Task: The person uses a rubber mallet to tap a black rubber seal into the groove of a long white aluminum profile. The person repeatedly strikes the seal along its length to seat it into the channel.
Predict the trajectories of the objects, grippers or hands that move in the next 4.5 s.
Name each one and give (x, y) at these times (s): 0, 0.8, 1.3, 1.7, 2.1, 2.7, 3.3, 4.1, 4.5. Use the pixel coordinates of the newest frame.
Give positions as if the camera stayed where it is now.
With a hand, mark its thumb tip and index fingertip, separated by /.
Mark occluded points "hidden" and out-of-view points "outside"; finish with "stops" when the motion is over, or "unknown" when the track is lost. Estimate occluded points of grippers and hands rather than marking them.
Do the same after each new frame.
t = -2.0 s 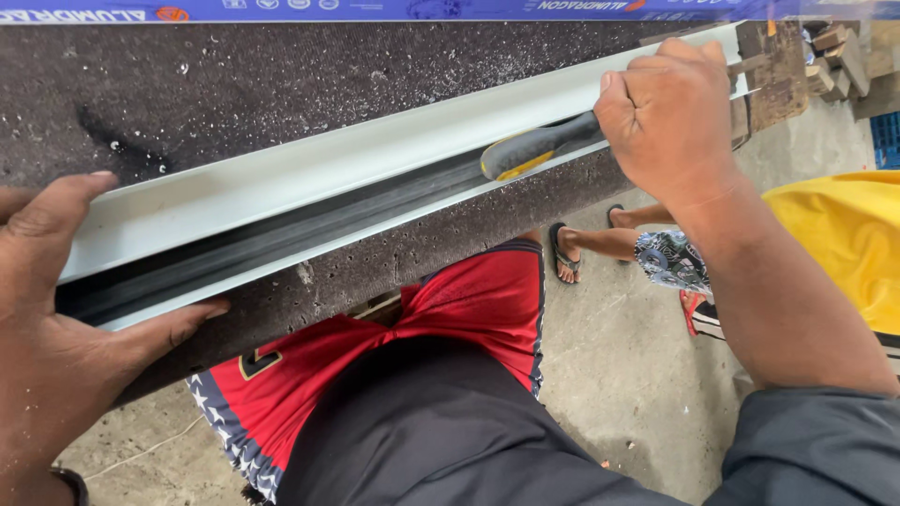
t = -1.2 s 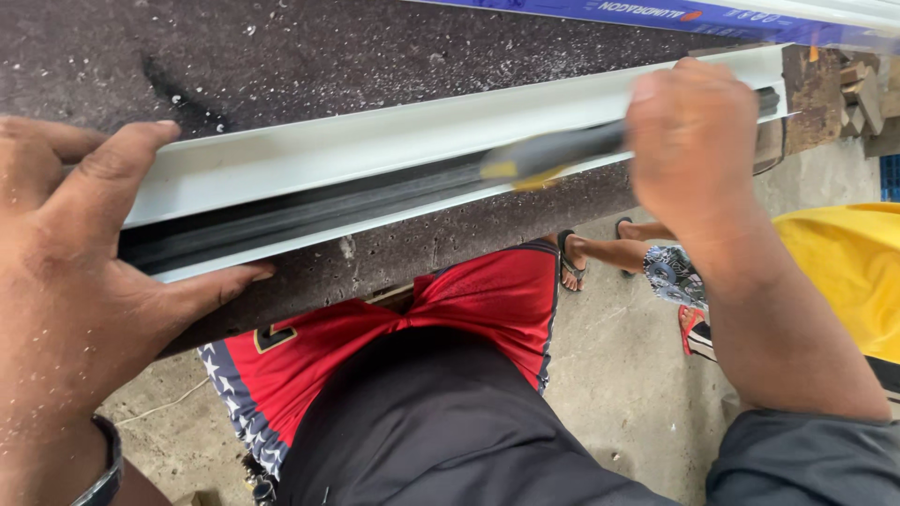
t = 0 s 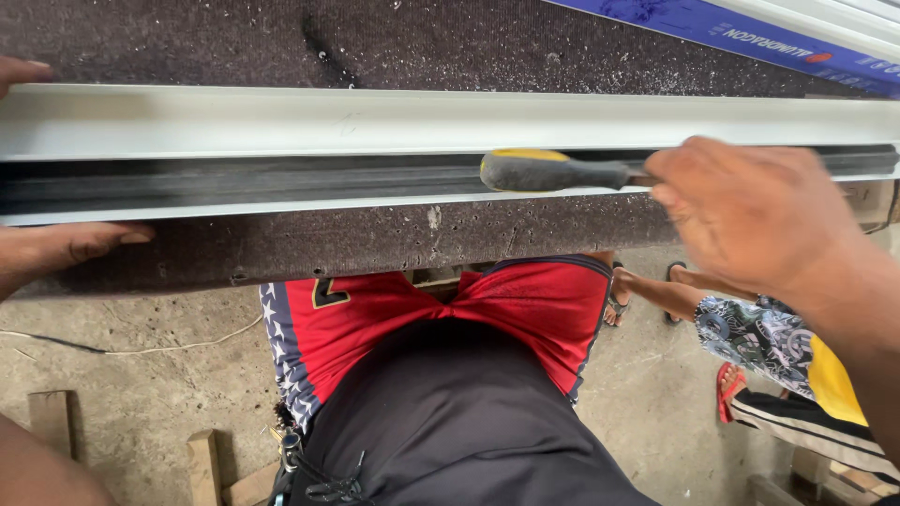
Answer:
metal file with gray and yellow handle: (647, 177) (706, 178) (723, 187) (615, 189) (813, 201) (636, 204) (631, 203) (601, 192) (378, 224)
long white aluminum profile with black rubber seal: (281, 157) (277, 164) (307, 167) (281, 172) (291, 184) (301, 181) (287, 183) (291, 189) (345, 178)
left hand: (135, 224)/(118, 120) (192, 237)/(127, 98) (286, 235)/(234, 96) (150, 254)/(73, 89) (200, 256)/(149, 125) (197, 262)/(163, 123) (207, 254)/(159, 115) (222, 257)/(166, 122) (277, 253)/(251, 184)
right hand: (674, 194)/(671, 178) (641, 196)/(636, 172) (640, 202)/(646, 191) (629, 209)/(626, 186) (684, 192)/(685, 165) (646, 208)/(645, 187) (631, 207)/(626, 183) (540, 215)/(535, 197) (477, 222)/(494, 181)

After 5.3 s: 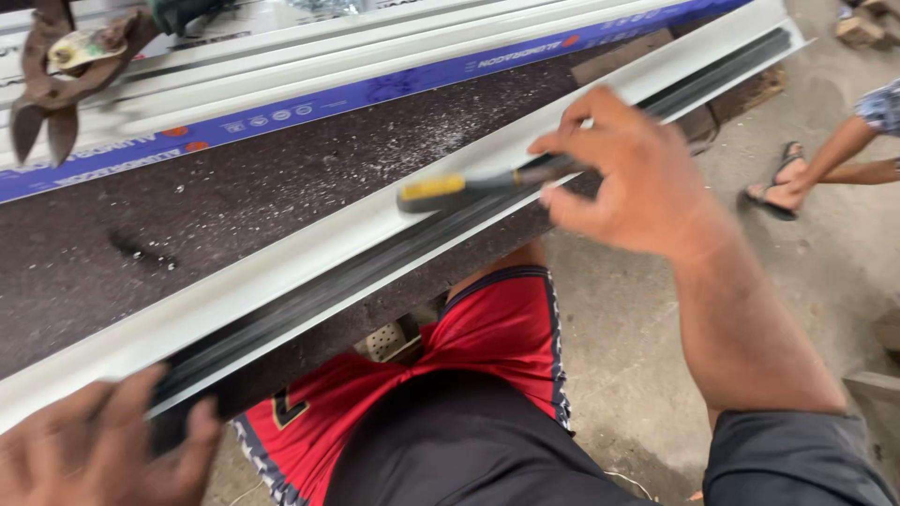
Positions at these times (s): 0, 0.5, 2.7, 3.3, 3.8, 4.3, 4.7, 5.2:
metal file with gray and yellow handle: (541, 169) (298, 173) stops
long white aluminum profile with black rubber seal: (246, 323) (210, 341) (405, 283) (379, 302) (301, 340) (212, 348) (183, 358) (205, 340)
left hand: (187, 417)/(141, 386) (369, 310)/(338, 265) unknown
right hand: (536, 187)/(522, 143) (380, 294)/(363, 269) (503, 271)/(522, 241) (557, 229)/(596, 205) (433, 311)/(441, 300) (357, 303)/(362, 303) (413, 288)/(417, 279) (449, 275)/(456, 263)

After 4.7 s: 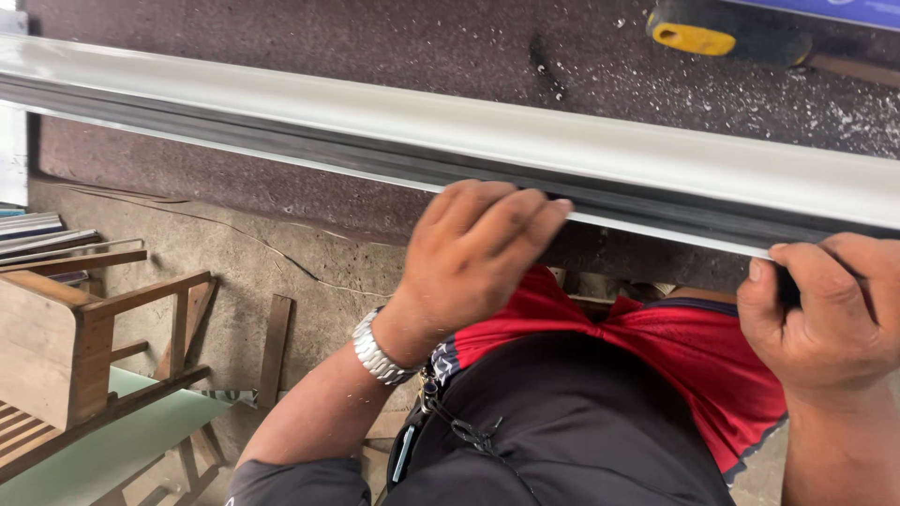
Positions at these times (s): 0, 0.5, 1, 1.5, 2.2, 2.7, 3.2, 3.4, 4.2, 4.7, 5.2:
long white aluminum profile with black rubber seal: (520, 162) (529, 159) (506, 190) (513, 188) (521, 180) (491, 174) (488, 169) (486, 166) (555, 187) (553, 161) (567, 168)
left hand: (533, 238)/(558, 199) (419, 173)/(409, 150) (411, 178)/(404, 164) (558, 254)/(570, 230) (383, 199)/(358, 180) (145, 167)/(130, 140) (32, 147)/(43, 132) (0, 138)/(2, 126) unknown
right hand: (760, 263)/(781, 258) (765, 274)/(788, 268) (771, 304)/(786, 294) (720, 278)/(725, 246) (736, 260)/(755, 226) (727, 260)/(752, 218) (696, 260)/(740, 220) (696, 261)/(745, 220) (634, 243)/(666, 212) (579, 218)/(599, 181) (575, 214)/(602, 183)

